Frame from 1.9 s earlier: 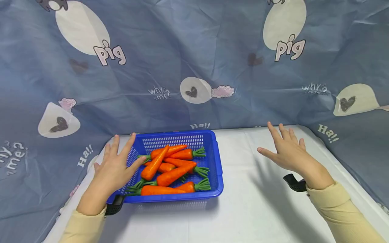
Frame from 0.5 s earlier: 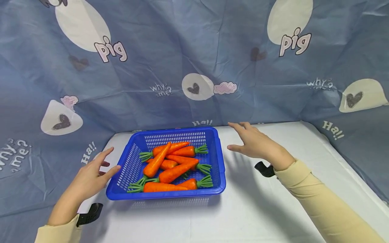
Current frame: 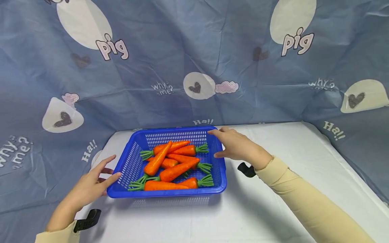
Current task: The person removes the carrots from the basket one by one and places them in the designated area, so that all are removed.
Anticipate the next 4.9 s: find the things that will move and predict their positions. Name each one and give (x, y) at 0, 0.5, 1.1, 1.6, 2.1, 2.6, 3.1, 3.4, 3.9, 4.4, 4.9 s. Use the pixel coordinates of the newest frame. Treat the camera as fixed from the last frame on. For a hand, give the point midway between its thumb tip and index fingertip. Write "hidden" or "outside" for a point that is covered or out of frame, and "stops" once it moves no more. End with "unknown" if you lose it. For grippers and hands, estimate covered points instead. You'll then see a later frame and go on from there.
orange carrot with green top: (177, 170) (177, 170) (177, 171) (177, 171) (181, 169) (184, 164) (183, 159) (183, 152) (191, 141) (204, 134) (216, 133)
right hand: (206, 144) (186, 158) (176, 165) (179, 168) (182, 164) (186, 162) (187, 160) (186, 156) (191, 147) (204, 141) (214, 139)

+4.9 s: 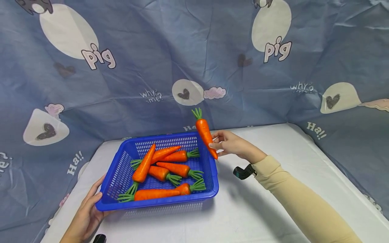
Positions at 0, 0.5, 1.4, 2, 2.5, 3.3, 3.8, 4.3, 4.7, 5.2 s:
orange carrot with green top: (206, 137) (223, 140) (234, 150) (242, 154) (238, 155) (237, 156) (237, 156) (237, 156) (237, 157) (227, 159)
right hand: (205, 143) (221, 146) (232, 157) (239, 160) (237, 161) (235, 161) (234, 159) (235, 158) (236, 157) (234, 149)

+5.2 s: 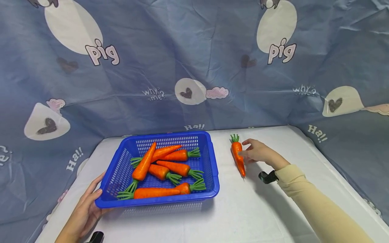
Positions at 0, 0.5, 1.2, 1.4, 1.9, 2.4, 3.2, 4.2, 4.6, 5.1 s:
orange carrot with green top: (144, 164) (144, 164) (144, 164) (144, 164) (144, 164) (144, 164) (144, 164) (149, 169) (151, 171) (154, 172)
right hand: (236, 149) (222, 141) (196, 136) (189, 138) (172, 142) (156, 147) (140, 154) (150, 161) (151, 165) (152, 169)

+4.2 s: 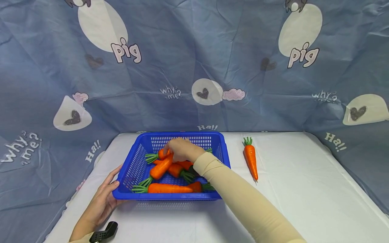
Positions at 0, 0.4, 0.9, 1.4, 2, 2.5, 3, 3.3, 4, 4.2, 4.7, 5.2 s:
orange carrot with green top: (162, 166) (164, 168) (167, 169) (173, 167) (180, 163) (183, 158) (188, 151) (191, 150) (199, 146) (201, 145) (210, 144) (219, 141)
right hand: (165, 158) (165, 162) (166, 166) (170, 165) (178, 162) (179, 157) (185, 153) (188, 151) (195, 147) (197, 147) (207, 145) (216, 142)

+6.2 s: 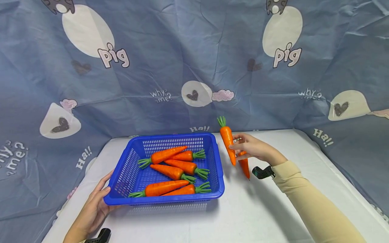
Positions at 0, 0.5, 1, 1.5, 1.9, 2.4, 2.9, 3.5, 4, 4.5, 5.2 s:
orange carrot with green top: (229, 143) (237, 145) (244, 148) (250, 152) (255, 155) (256, 157) (255, 159) (254, 159) stops
right hand: (226, 144) (235, 146) (242, 149) (248, 152) (252, 154) (253, 157) (252, 159) (250, 159) (250, 157) (251, 156) (230, 136)

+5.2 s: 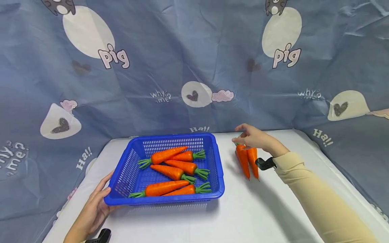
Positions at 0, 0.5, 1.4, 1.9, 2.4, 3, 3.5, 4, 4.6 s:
orange carrot with green top: (167, 154) (167, 154) (167, 154) (167, 154) (167, 154) (166, 154) (166, 159) (166, 163) (166, 165)
right hand: (230, 136) (203, 138) (180, 144) (172, 147) (168, 147) (163, 151) (163, 155) (164, 161) (163, 165)

